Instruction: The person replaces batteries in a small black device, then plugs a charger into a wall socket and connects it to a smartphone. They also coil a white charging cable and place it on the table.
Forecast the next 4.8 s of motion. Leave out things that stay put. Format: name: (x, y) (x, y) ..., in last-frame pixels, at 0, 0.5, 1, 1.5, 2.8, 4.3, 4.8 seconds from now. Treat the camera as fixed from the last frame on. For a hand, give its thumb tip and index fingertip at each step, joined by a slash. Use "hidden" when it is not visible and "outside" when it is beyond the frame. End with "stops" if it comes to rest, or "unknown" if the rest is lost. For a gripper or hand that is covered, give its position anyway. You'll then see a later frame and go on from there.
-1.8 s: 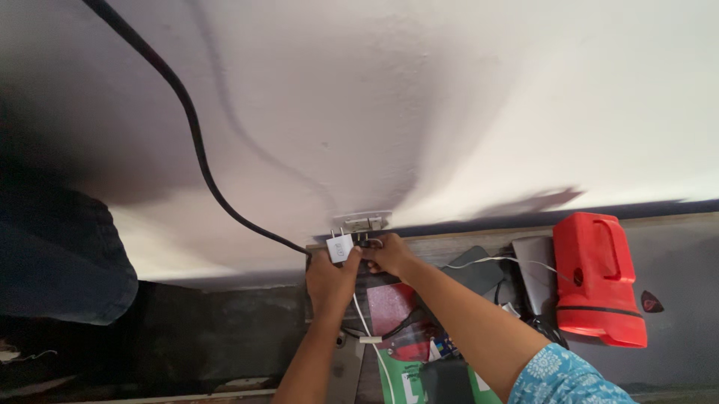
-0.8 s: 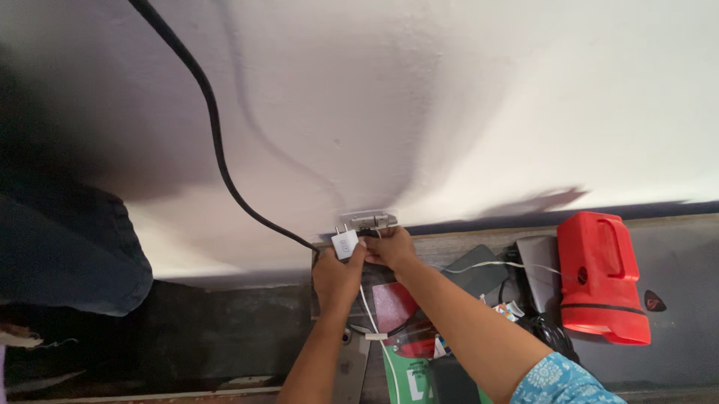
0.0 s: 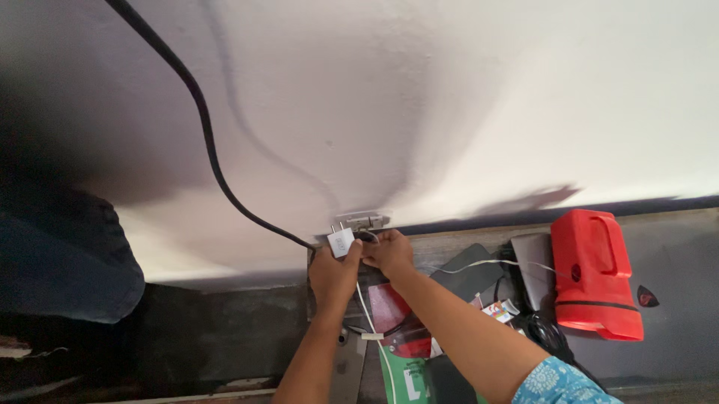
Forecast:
white charger with cable: (340, 241) (340, 243) (345, 244) (371, 247) (389, 309) (392, 303) (452, 306)
grey smartphone: (351, 365) (351, 365) (351, 365) (351, 365) (322, 392) (706, 317) (599, 282)
left hand: (358, 242)/(344, 252) (359, 243)/(343, 252) (362, 246)/(347, 252) (389, 260)/(371, 256) (347, 378)/(298, 348) (506, 248)/(487, 249) (594, 242)/(571, 247)
right hand: (361, 244)/(373, 242) (362, 238)/(372, 236) (365, 240)/(376, 238) (390, 250)/(391, 239) (369, 314)/(371, 292) (693, 295)/(679, 277) (574, 267)/(575, 256)

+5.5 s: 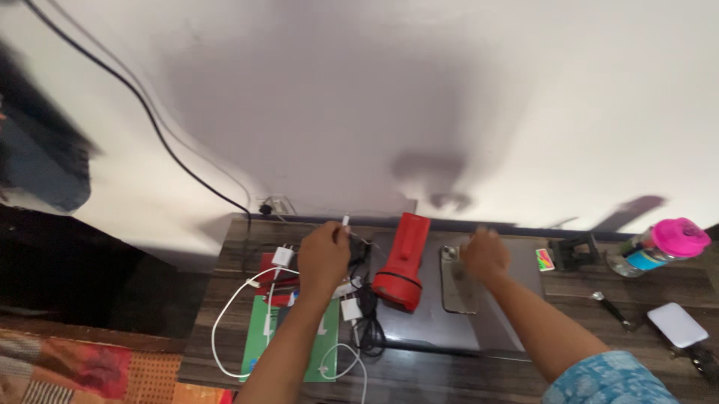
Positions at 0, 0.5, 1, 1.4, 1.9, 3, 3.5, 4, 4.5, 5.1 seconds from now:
white charger with cable: (283, 257) (281, 261) (292, 264) (285, 253) (312, 200) outside outside hidden hidden hidden
left hand: (345, 227)/(342, 230) (232, 259)/(233, 263) (222, 281)/(230, 272) (238, 269)/(236, 255) (278, 216)/(276, 206) outside outside unknown
right hand: (461, 242)/(478, 235) (303, 255)/(292, 250) (307, 275)/(294, 269) (301, 264)/(292, 248) (289, 213)/(301, 182) outside outside unknown

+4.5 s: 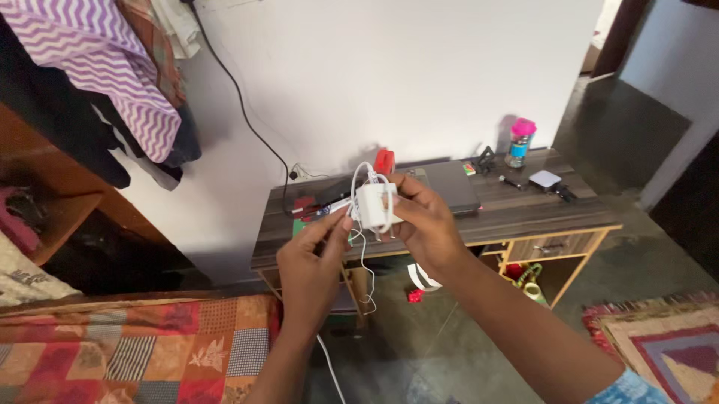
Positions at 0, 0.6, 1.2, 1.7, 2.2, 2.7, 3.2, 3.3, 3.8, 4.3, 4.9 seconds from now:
white charger with cable: (376, 205) (437, 195) (550, 189) (541, 138) (511, 128) (496, 150) (546, 188) (557, 190) (572, 153) (552, 148) (543, 176)
left hand: (347, 222)/(344, 208) (425, 236)/(415, 234) (538, 160)/(526, 154) (527, 144)/(527, 131) (504, 165)/(500, 154) (475, 168)/(479, 167) (519, 139)/(507, 133) (531, 141)/(520, 136) (560, 185)/(556, 170) (531, 186)/(529, 182) (543, 152)/(513, 156)
right hand: (393, 198)/(376, 185) (432, 203)/(447, 184) (558, 196)/(552, 175) (560, 138)/(552, 132) (515, 129)/(521, 121) (500, 161)/(501, 143) (556, 198)/(543, 180) (570, 197)/(555, 179) (590, 156)/(585, 145) (553, 154)/(562, 142) (549, 184)/(550, 168)

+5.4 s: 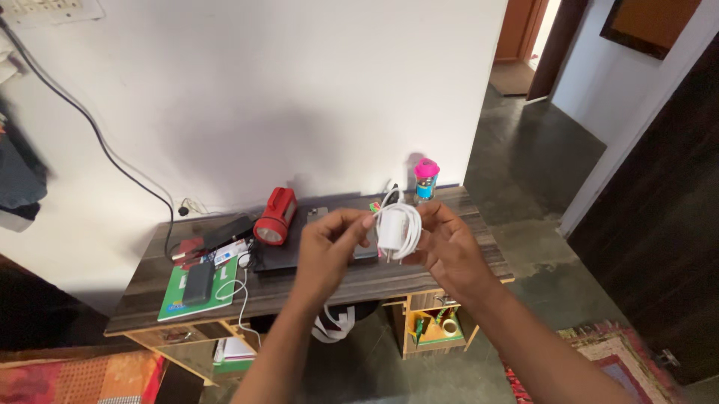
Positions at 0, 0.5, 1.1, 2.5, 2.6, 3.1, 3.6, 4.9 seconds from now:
white charger with cable: (397, 230) (385, 161) (371, 140) (370, 134) (370, 134) (370, 130) (369, 131) (361, 129)
left hand: (369, 223)/(372, 223) (367, 205)/(373, 186) (363, 144)/(353, 152) (356, 121)/(359, 125) (357, 121)/(358, 124) (364, 123)/(362, 128) (355, 124)/(353, 117) (351, 125)/(348, 126)
right hand: (419, 230)/(416, 216) (391, 166)/(402, 159) (371, 152)/(376, 128) (377, 138)/(376, 123) (378, 137)/(377, 121) (374, 136)/(379, 118) (369, 138)/(376, 119) (369, 137)/(370, 115)

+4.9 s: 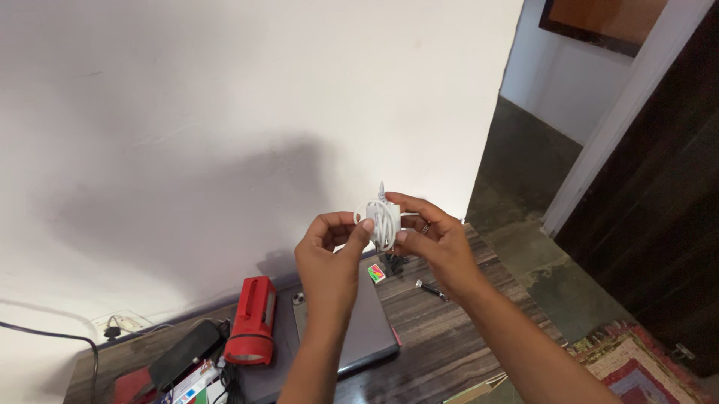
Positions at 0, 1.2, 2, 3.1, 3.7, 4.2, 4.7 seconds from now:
white charger with cable: (382, 223) (380, 237) (391, 248) (388, 268) stops
white square device with black clamp: hidden (476, 277) (476, 277) (476, 277) (474, 277) (461, 251) (465, 236)
small black stick with metal tip: (430, 290) (430, 290) (430, 290) (430, 290) (447, 292) (436, 267) (453, 261)
left hand: (367, 223)/(358, 220) (369, 231)/(349, 215) (403, 247)/(388, 231) (401, 284)/(378, 258) (439, 297)/(440, 286) (433, 282)/(429, 273) (442, 277)/(444, 267)
right hand: (397, 235)/(388, 197) (388, 251)/(387, 217) (423, 261)/(424, 258) (435, 244)/(427, 226) (473, 297)/(468, 267) (458, 273)/(460, 243) (461, 249)/(465, 224)

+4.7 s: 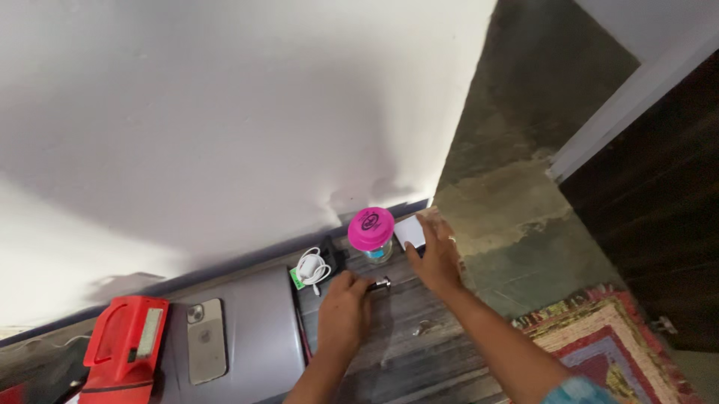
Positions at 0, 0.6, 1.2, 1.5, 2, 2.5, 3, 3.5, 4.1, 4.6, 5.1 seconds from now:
small black stick with metal tip: (376, 286) (439, 230) (430, 234) hidden hidden hidden hidden hidden hidden hidden hidden
left hand: (366, 296)/(370, 283) (408, 279)/(406, 260) (374, 276)/(370, 264) (365, 276)/(359, 266) (185, 373)/(188, 363) outside (447, 306)/(419, 279) (715, 101)/(686, 38) outside outside outside
right hand: (406, 247)/(415, 215) (443, 234)/(446, 226) (434, 236)/(433, 233) (426, 224)/(424, 217) (281, 319)/(277, 302) outside (620, 344)/(592, 272) outside outside outside outside

